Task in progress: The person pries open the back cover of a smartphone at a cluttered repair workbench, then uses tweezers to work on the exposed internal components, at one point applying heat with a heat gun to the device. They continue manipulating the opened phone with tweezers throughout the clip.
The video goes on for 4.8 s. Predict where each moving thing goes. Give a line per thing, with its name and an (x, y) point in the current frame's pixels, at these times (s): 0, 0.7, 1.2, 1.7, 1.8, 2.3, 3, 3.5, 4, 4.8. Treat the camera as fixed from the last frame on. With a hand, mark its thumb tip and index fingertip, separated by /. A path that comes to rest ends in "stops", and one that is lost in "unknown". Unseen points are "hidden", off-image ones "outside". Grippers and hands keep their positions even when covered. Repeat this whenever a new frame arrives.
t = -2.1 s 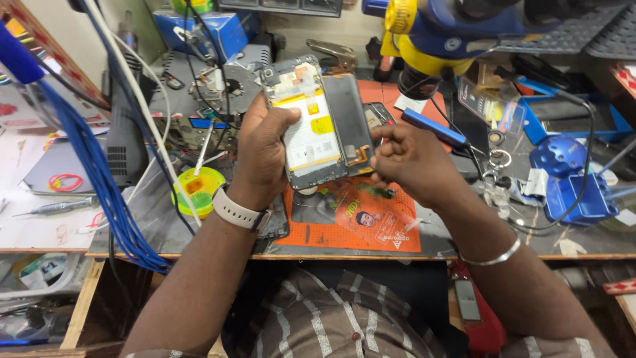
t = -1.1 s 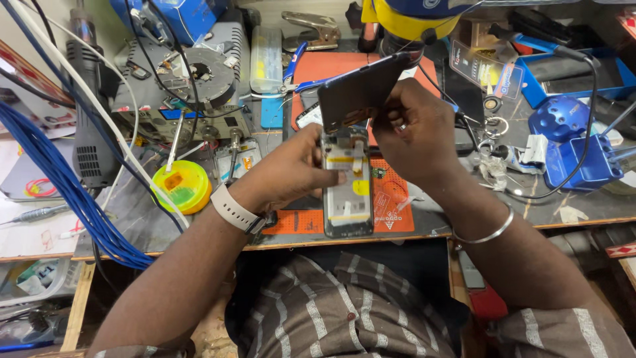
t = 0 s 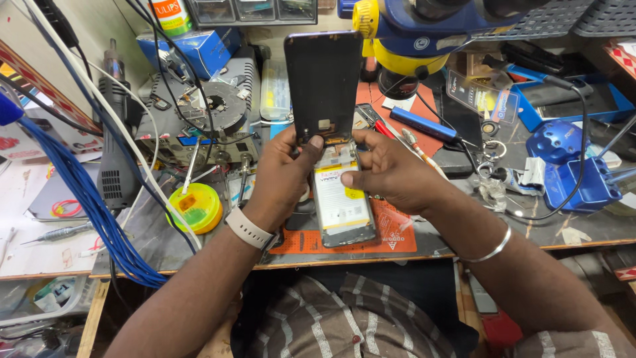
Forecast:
smartphone body with white and yellow battery: (342, 195) (358, 212) (367, 200) (378, 212) (381, 215) (373, 201) (380, 217) (371, 204) (370, 204) (371, 195)
dark phone back cover with white sticker: (323, 87) (388, 179) (391, 146) (382, 165) (374, 167) (340, 179) (349, 178) (351, 169) (359, 167) (356, 152)
left hand: (324, 139)/(331, 131) (320, 159)/(342, 134) (326, 155)/(342, 131) (326, 156)/(342, 133) (333, 153)/(342, 130) (345, 167)/(347, 141) (337, 163)/(340, 128) (332, 165)/(347, 137) (345, 164)/(348, 136) (329, 150)/(348, 121)
right hand: (344, 178)/(334, 145) (376, 162)/(346, 145) (391, 139)/(357, 139) (369, 162)/(350, 146) (368, 157)/(349, 149) (358, 153)/(345, 161) (367, 140)/(344, 152) (361, 138)/(342, 153) (357, 151)/(342, 152) (367, 136)/(339, 136)

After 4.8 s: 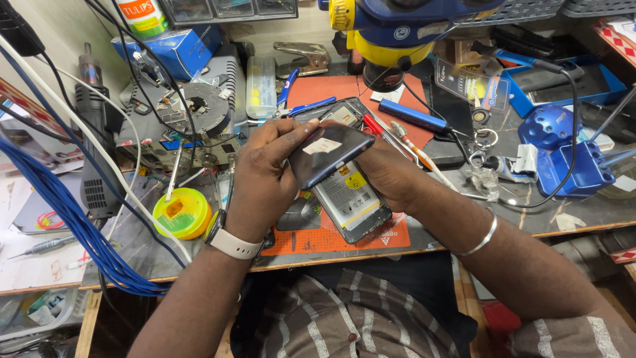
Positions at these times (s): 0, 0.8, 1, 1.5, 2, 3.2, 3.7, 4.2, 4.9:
smartphone body with white and yellow battery: (348, 195) (366, 219) (359, 216) (344, 194) (360, 209) (350, 199) (341, 194) (334, 179) (349, 171)
dark phone back cover with white sticker: (328, 152) (326, 180) (327, 175) (308, 155) (320, 174) (311, 162) (290, 152) (246, 64) (293, 85)
left hand: (302, 151)/(317, 122) (321, 164)/(325, 129) (321, 161)/(323, 127) (309, 149)/(322, 127) (318, 154)/(326, 122) (330, 158)/(328, 116) (313, 146)/(314, 123) (283, 116)/(291, 124) (290, 140)/(289, 129)
right hand: (339, 135)/(315, 136) (336, 137)/(313, 151) (334, 137)/(311, 154) (339, 129)/(312, 152) (332, 138)/(308, 153) (335, 125)/(306, 143) (334, 133)/(307, 154) (324, 172)/(314, 147) (339, 145)/(332, 143)

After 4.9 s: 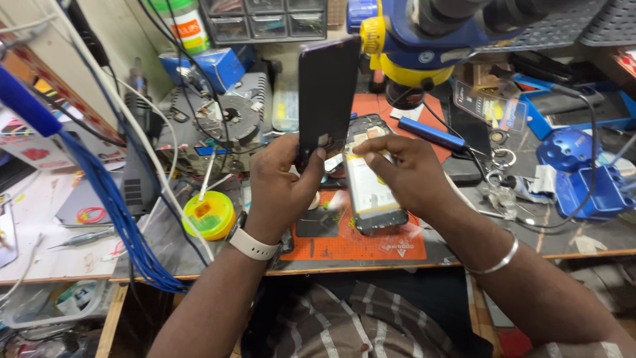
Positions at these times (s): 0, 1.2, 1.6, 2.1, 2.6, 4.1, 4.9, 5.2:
smartphone body with white and yellow battery: (372, 184) (370, 191) (364, 196) (364, 202) (351, 200) (346, 208) (353, 209) (356, 210)
dark phone back cover with white sticker: (326, 99) (354, 124) (325, 99) (310, 105) (283, 98) (299, 102) (318, 107) (311, 105)
left hand: (319, 151)/(319, 141) (333, 155)/(335, 139) (321, 158)/(333, 134) (341, 161)/(324, 145) (327, 151)/(306, 134) (338, 153)/(321, 139) (347, 157)/(333, 142) (344, 156)/(328, 142)
right hand: (364, 158)/(356, 156) (358, 163)/(353, 169) (351, 174)/(349, 182) (348, 179)/(346, 184) (349, 191)/(348, 139) (353, 174)/(336, 168) stops

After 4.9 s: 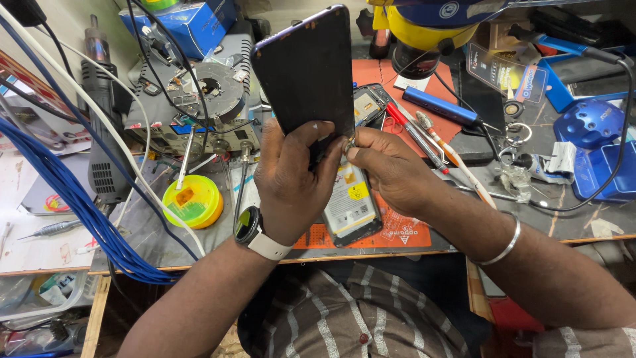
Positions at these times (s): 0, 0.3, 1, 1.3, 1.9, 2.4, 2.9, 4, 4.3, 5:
smartphone body with white and yellow battery: (349, 197) (351, 198) (356, 198) (356, 197) (357, 196) (358, 192) (355, 195) (380, 210) (361, 197) (352, 156)
dark phone back cover with white sticker: (306, 80) (298, 76) (319, 85) (307, 78) (314, 86) (321, 79) (321, 95) (378, 153) (383, 148) (350, 153)
left hand: (341, 141)/(324, 124) (338, 139)/(318, 123) (346, 145)/(331, 130) (346, 146)/(327, 125) (347, 147)/(331, 128) (333, 143)/(337, 122) (322, 137)/(288, 105) (365, 213)/(367, 138) (363, 207)/(352, 141) (348, 159)/(347, 138)
right hand: (352, 151)/(334, 156) (353, 154)/(332, 151) (355, 152)/(332, 152) (356, 152)/(334, 150) (354, 154)/(330, 147) (356, 150)/(337, 147) (353, 174)/(334, 150) (380, 132)/(357, 120) (400, 111)/(364, 117) (362, 139)/(359, 105)

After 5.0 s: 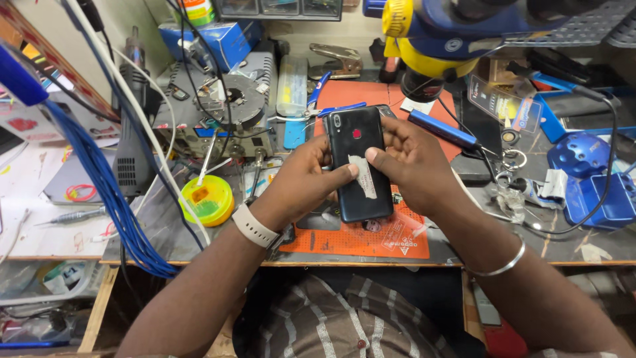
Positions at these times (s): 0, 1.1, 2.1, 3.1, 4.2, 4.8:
smartphone body with white and yellow battery: (360, 167) (338, 138) (323, 135) (355, 181) (340, 206) (341, 205)
dark phone back cover with white sticker: (359, 164) (334, 138) (322, 132) (354, 181) (335, 204) (336, 203)
left hand: (357, 170)/(356, 151) (335, 145)/(324, 108) (305, 120)/(319, 116) (357, 155)/(368, 157) (349, 152)/(362, 179) (350, 157)/(358, 179)
right hand: (370, 152)/(369, 122) (354, 177)/(347, 127) (352, 181)/(383, 189) (385, 154)/(399, 175) (386, 161)/(386, 189) (374, 196)/(386, 161)

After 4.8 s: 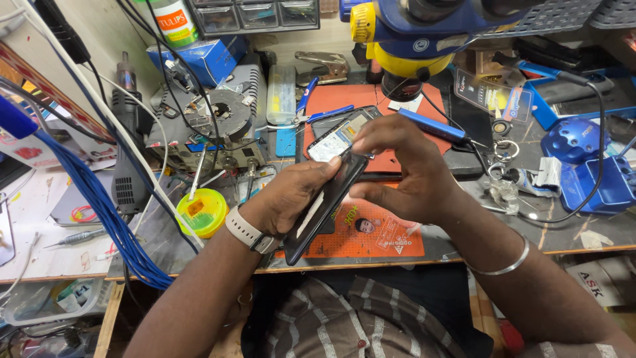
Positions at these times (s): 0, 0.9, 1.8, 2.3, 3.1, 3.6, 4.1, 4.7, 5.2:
smartphone body with white and yellow battery: (327, 207) (323, 226) (344, 203) (372, 223) (370, 219) (377, 216) stops
dark phone back cover with white sticker: (322, 205) (318, 223) (342, 199) (372, 220) (370, 216) (377, 213) stops
orange and white toothbrush: (440, 170) (440, 170) (440, 170) (440, 170) (440, 170) (440, 170) (414, 137) (461, 207) (453, 207)
left hand: (335, 159)/(346, 180) (342, 178)/(353, 190) (352, 236)/(359, 181) (349, 241)/(363, 219) (347, 236)/(363, 215) (354, 234)/(369, 212) (349, 237)/(364, 214) (357, 234)/(366, 213) (354, 238)/(367, 214)
right hand: (356, 195)/(364, 161) (352, 210)/(357, 196) (375, 199)/(384, 195) (382, 233)/(392, 223) (463, 206)/(478, 196) (458, 166)/(461, 161) (421, 154)/(433, 151) (424, 144)/(436, 147) (424, 156)/(433, 145)

